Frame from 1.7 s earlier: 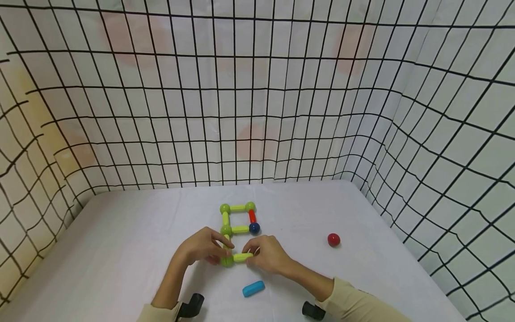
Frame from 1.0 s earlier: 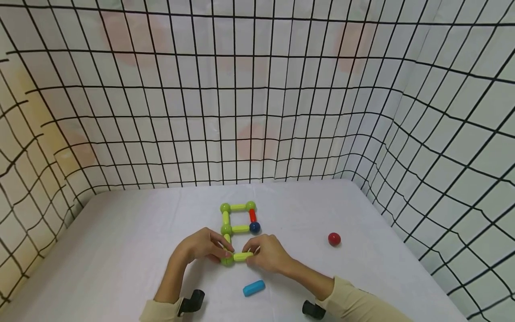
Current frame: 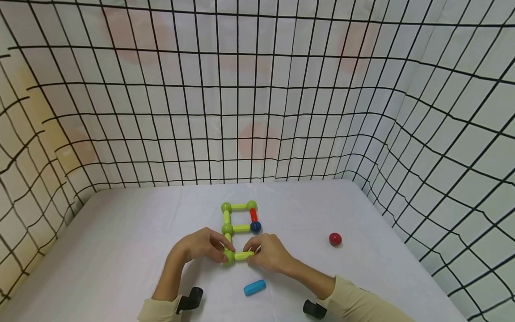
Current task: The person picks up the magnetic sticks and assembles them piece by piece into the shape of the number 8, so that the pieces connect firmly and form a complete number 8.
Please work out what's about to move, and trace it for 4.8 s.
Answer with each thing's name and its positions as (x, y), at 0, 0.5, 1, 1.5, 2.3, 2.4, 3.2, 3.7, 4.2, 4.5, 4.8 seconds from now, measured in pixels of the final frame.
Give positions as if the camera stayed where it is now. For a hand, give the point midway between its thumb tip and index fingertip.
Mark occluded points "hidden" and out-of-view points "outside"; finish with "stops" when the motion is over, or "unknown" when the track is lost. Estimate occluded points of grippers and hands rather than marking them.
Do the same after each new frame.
red magnetic ball: (336, 239) (336, 239) (336, 239) (336, 239) (336, 239) (336, 239) (334, 238) (331, 238) (317, 237) (304, 238) (295, 240)
right hand: (250, 255) (255, 249) (276, 235) (305, 220) (332, 232) (332, 234) (334, 239) (331, 239) (316, 236) (304, 239) (295, 240)

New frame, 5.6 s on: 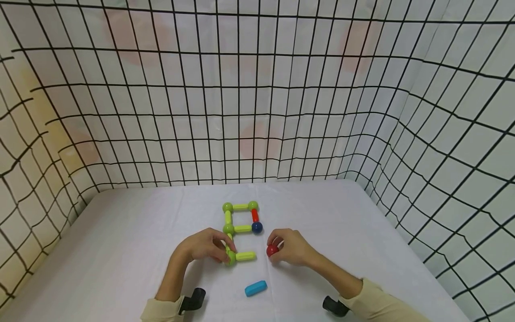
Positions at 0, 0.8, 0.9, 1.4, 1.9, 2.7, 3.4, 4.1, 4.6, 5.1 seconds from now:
red magnetic ball: (273, 250) (262, 253) stops
light blue magnetic stick: (256, 288) (256, 288) (256, 288) (256, 288) (256, 288) (256, 288) (256, 288) (255, 287) (255, 263) (258, 242)
right hand: (272, 252) (261, 255) (261, 255) (261, 255) (262, 251) (252, 277) (253, 289) (253, 289) (255, 263) (258, 240)

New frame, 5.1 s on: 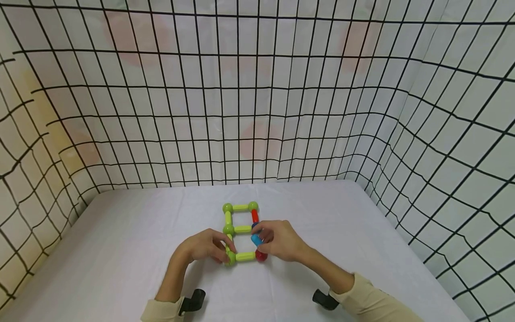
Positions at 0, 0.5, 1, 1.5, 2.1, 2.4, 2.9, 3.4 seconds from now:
right hand: (258, 241) (260, 233) stops

